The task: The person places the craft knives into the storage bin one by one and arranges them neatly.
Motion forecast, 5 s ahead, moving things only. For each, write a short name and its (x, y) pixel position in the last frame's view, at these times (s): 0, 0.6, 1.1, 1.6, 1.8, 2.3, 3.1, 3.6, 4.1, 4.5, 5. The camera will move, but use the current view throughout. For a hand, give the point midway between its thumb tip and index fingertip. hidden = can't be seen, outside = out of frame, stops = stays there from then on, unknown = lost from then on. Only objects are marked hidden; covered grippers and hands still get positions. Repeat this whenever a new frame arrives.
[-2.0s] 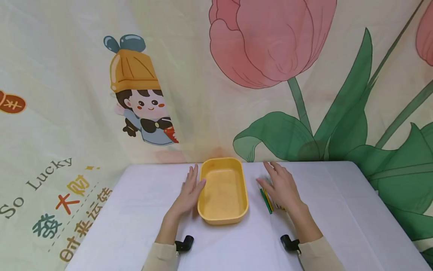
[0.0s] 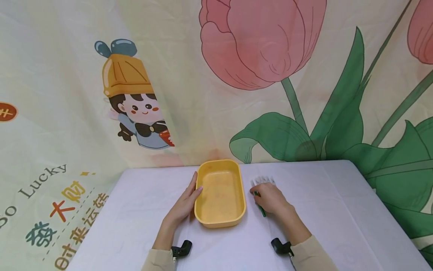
green craft knife: (258, 200) (257, 200) (257, 198) (256, 189) (253, 183) (244, 180) (229, 181) (220, 183) (219, 185) (216, 186) (211, 191)
right hand: (239, 193) (239, 192) (238, 189) (239, 180) (238, 177) (230, 173) (213, 177) (206, 179) (204, 181) (202, 182) (198, 186)

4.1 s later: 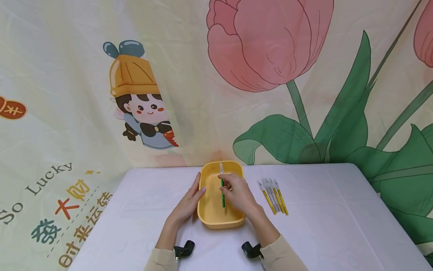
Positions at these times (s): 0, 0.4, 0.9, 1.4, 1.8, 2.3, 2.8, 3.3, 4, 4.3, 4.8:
green craft knife: (223, 186) (219, 187) (215, 192) (215, 198) (215, 202) (215, 203) (214, 205) (210, 206) stops
right hand: (208, 182) (205, 182) (201, 187) (200, 192) (201, 197) (201, 200) (200, 202) (200, 202) (204, 192) (208, 185) (217, 180)

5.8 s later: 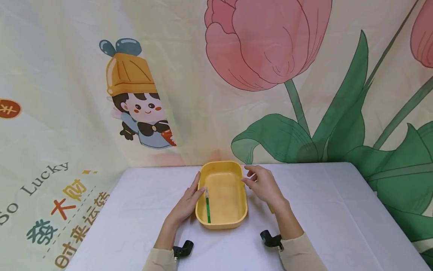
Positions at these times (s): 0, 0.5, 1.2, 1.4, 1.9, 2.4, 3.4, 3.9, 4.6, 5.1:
gold craft knife: (267, 201) (267, 201) (267, 201) (267, 201) (267, 201) (267, 201) (264, 199) (261, 199) stops
right hand: (232, 173) (237, 172) (242, 172) (242, 173) (244, 177) (245, 180) (244, 185) (240, 190) (241, 191) (241, 187)

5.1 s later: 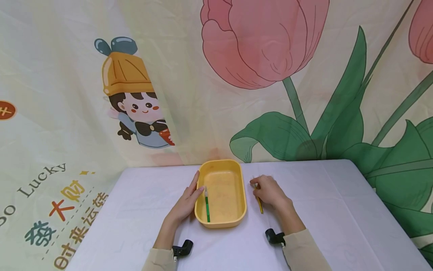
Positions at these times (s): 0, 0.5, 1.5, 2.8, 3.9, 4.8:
gold craft knife: (258, 196) (255, 188) (250, 180) (236, 180) (226, 184) (220, 189)
right hand: (240, 186) (238, 176) (234, 169) (221, 171) (211, 175) (205, 180)

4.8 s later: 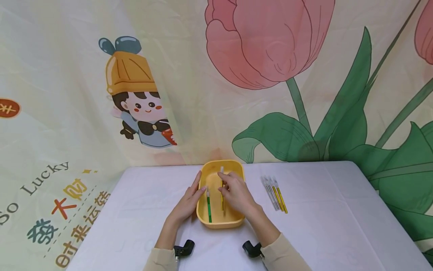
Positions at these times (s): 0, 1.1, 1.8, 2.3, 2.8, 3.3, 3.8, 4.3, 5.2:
gold craft knife: (223, 189) (218, 195) (218, 197) (217, 199) (215, 199) (214, 201) (214, 204) stops
right hand: (207, 180) (203, 185) (203, 187) (202, 190) (200, 189) (199, 192) (199, 197) stops

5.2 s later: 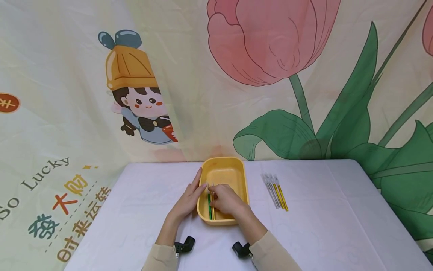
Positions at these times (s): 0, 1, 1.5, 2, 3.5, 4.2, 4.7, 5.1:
right hand: (198, 195) (201, 191) (206, 183) (214, 177) (235, 170) (239, 170) (242, 171) (246, 172)

